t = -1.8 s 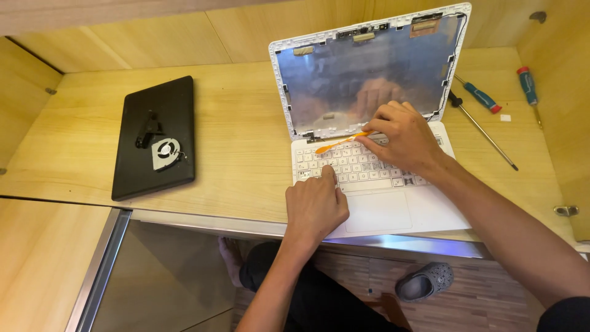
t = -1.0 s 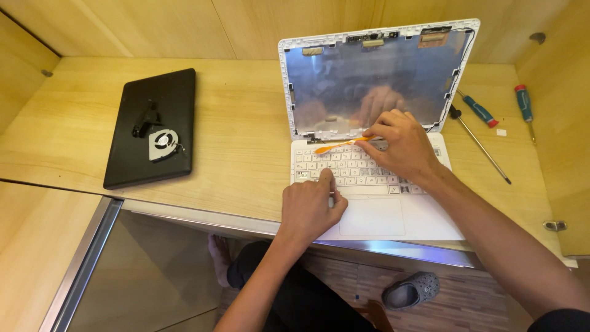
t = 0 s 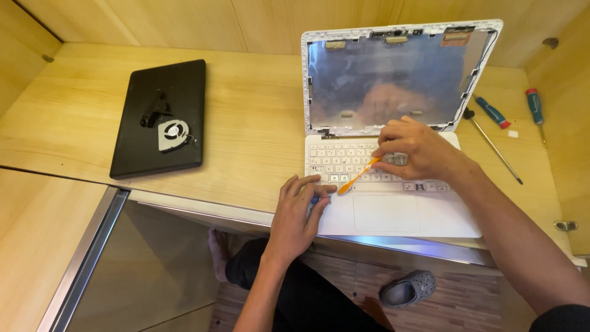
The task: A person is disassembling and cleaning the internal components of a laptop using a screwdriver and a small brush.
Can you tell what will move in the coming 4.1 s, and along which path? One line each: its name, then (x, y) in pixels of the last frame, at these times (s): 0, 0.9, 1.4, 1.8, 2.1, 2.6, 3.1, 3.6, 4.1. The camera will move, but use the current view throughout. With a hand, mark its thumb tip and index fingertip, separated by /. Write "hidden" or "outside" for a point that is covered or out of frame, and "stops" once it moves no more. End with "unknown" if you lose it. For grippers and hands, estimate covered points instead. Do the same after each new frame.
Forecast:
orange and white toothbrush: (372, 163) (379, 163) (376, 163) (380, 162) (375, 163) (381, 154) (382, 140) (387, 136) (377, 138)
left hand: (329, 198)/(328, 201) (330, 199)/(328, 201) (331, 199)/(329, 202) (332, 202)/(330, 203) (334, 202)/(332, 203) (335, 198)/(333, 198) (349, 187)/(346, 184) (363, 212)/(349, 187) (379, 233)/(366, 205)
right hand: (372, 164)/(382, 161) (377, 169)/(380, 163) (376, 165)/(381, 164) (379, 166)/(387, 160) (377, 165)/(385, 159) (383, 155)/(393, 150) (385, 140)/(391, 137) (382, 141)/(394, 134) (374, 143)/(385, 135)

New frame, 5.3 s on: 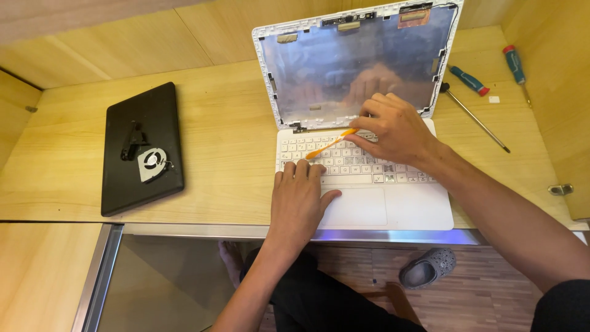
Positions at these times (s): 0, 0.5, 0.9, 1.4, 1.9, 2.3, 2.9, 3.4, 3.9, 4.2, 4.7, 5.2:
orange and white toothbrush: (347, 135) (360, 123) (349, 140) stops
teal screwdriver with red cap: (465, 77) (465, 77) (465, 77) (463, 75) (497, 55) (505, 42) (342, 146) (340, 144) stops
left hand: (337, 193)/(321, 171) (336, 193)/(319, 179) (339, 187)/(321, 187) (336, 185)/(319, 187) (331, 181)/(320, 185) (330, 181)/(318, 184) (327, 190)/(320, 173) (327, 190)/(321, 174) (326, 190)/(322, 175) (328, 189)/(327, 176) (328, 183)/(326, 181) (328, 180)/(327, 178)
right hand: (349, 134)/(356, 129) (362, 123)/(373, 120) (377, 119)/(379, 116) (483, 82)/(474, 76) (505, 62)/(501, 54) (515, 51)/(507, 39) (346, 136)/(339, 136) (348, 131)/(344, 130) (346, 128)/(342, 127) (348, 130)/(345, 117) (344, 132)/(336, 118) (344, 131)/(339, 121)

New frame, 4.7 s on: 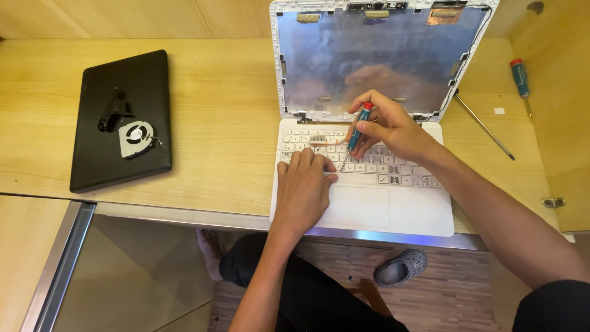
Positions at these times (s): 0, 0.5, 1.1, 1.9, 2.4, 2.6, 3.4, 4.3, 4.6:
orange and white toothbrush: (347, 141) (347, 141) (347, 141) (347, 141) (347, 141) (347, 141) (347, 141) (361, 133) (370, 123)
teal screwdriver with red cap: (356, 136) (360, 134) (373, 117) (375, 119) (377, 118) (386, 109) (431, 85) (535, 133) (535, 133)
left hand: (333, 177)/(330, 175) (334, 174)/(334, 173) (333, 176)/(330, 176) (367, 191)/(361, 178) (364, 186)/(361, 184) (354, 190)/(361, 189) (337, 190)/(333, 184) (340, 200)/(340, 190) (337, 203)/(341, 188)
right hand: (356, 125)/(349, 110) (358, 125)/(352, 113) (376, 102)/(373, 91) (373, 105)/(372, 97) (374, 105)/(373, 97) (383, 98)/(382, 89) (415, 77)/(424, 64) (400, 129)/(392, 124) (381, 123)/(377, 118)

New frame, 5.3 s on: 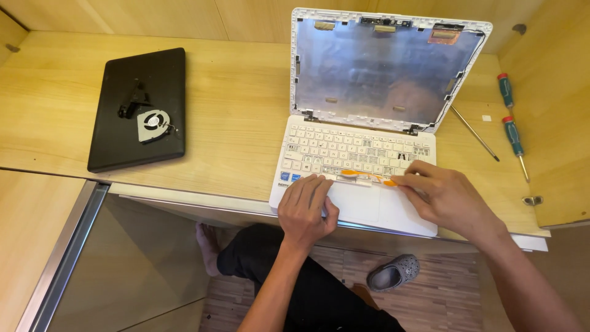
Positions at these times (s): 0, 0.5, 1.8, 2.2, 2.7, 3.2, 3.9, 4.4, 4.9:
orange and white toothbrush: (387, 182) (387, 182) (433, 185) (435, 184) (414, 191) (414, 189) (392, 178) (379, 180) (381, 178)
left hand: (325, 196)/(330, 182) (322, 196)/(323, 184) (332, 203)/(339, 184) (328, 201)/(335, 184) (334, 200)/(339, 181) (330, 202)/(337, 182) (321, 190)/(318, 175) (322, 193)/(314, 180) (326, 195)/(330, 182)
right hand: (404, 189)/(394, 181) (406, 185)/(397, 182) (449, 186)/(444, 185) (454, 184)/(447, 184) (430, 196)/(424, 192) (428, 194)/(423, 190) (408, 181)/(398, 179) (397, 180)/(391, 181) (394, 176)/(386, 175)

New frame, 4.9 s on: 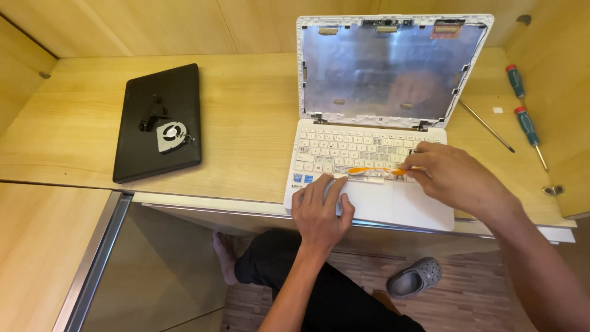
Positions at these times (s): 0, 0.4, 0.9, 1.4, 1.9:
orange and white toothbrush: (396, 172) (403, 174) (414, 178) (426, 175) (430, 175)
right hand: (409, 169)/(401, 170) (416, 173)/(408, 175) (433, 182)/(420, 179) (443, 178)/(433, 176) (444, 177)/(435, 174)

